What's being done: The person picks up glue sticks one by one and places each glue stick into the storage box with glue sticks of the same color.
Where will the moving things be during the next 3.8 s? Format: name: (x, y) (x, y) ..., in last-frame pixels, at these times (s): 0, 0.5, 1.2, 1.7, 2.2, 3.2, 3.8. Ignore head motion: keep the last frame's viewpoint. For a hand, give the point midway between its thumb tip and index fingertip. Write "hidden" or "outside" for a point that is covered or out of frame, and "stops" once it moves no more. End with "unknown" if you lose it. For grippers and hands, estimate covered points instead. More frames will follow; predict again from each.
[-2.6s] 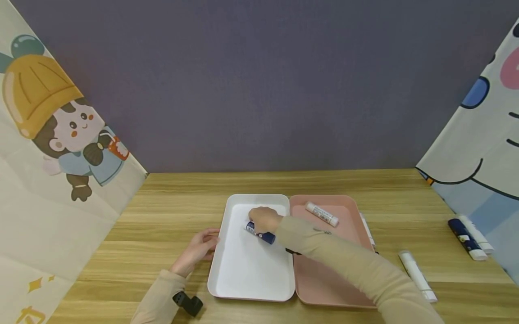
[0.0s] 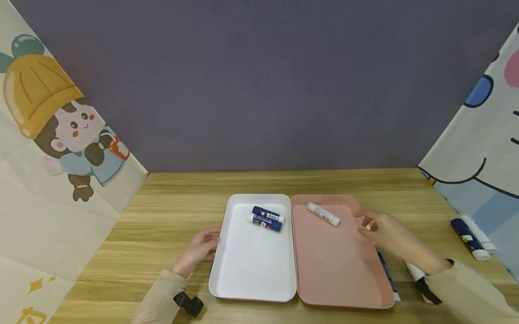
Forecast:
white glue stick: (417, 274) (417, 274) (417, 274) (417, 274) (417, 273) (416, 272) (408, 260)
right hand: (360, 225) (387, 239) (404, 251) (416, 265) unknown

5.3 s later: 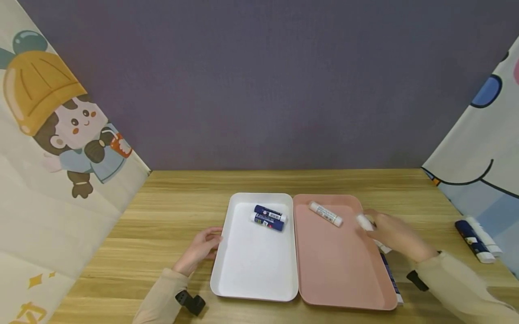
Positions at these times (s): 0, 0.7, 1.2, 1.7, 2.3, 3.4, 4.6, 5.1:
white glue stick: (374, 234) (357, 227) (341, 225) (328, 226) stops
right hand: (368, 225) (351, 219) (333, 218) (328, 223) (317, 222) (322, 220) (360, 208) (384, 211)

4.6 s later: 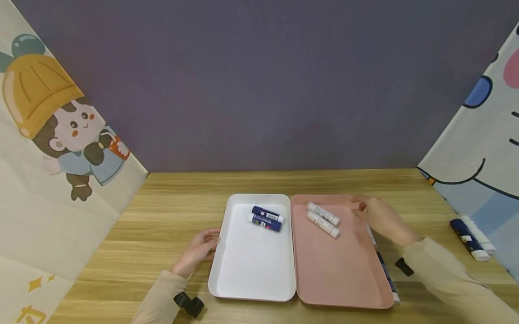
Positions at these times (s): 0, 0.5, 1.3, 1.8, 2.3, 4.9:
right hand: (357, 207) (380, 210) (417, 217) (443, 220) (460, 222) unknown

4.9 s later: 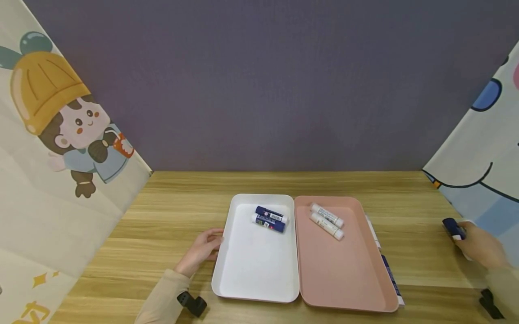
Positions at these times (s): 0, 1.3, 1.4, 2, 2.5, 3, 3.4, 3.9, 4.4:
dark blue glue stick: hidden (393, 212) (387, 210) (352, 203) (322, 202) (299, 209) (281, 215) (268, 224) (265, 231)

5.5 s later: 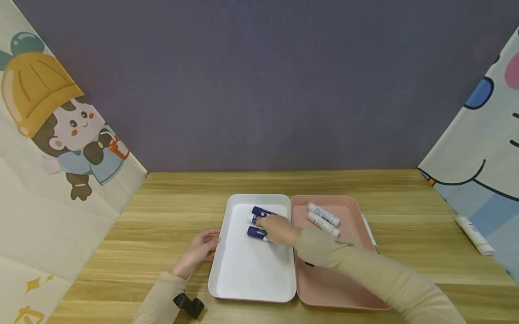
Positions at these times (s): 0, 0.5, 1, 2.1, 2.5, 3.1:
left hand: (221, 237) (222, 237) (222, 236) (210, 248) stops
right hand: (263, 234) (269, 228) (286, 226) (345, 239) (372, 242) (412, 248)

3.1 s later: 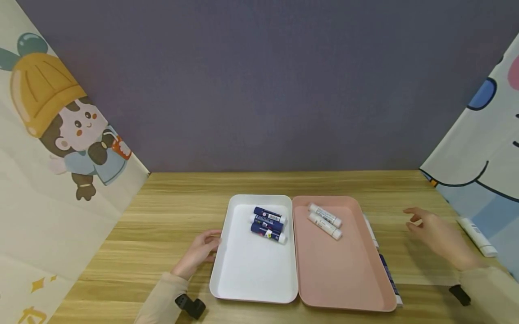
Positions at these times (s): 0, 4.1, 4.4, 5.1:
white glue stick: (478, 237) hidden (456, 226) (434, 217)

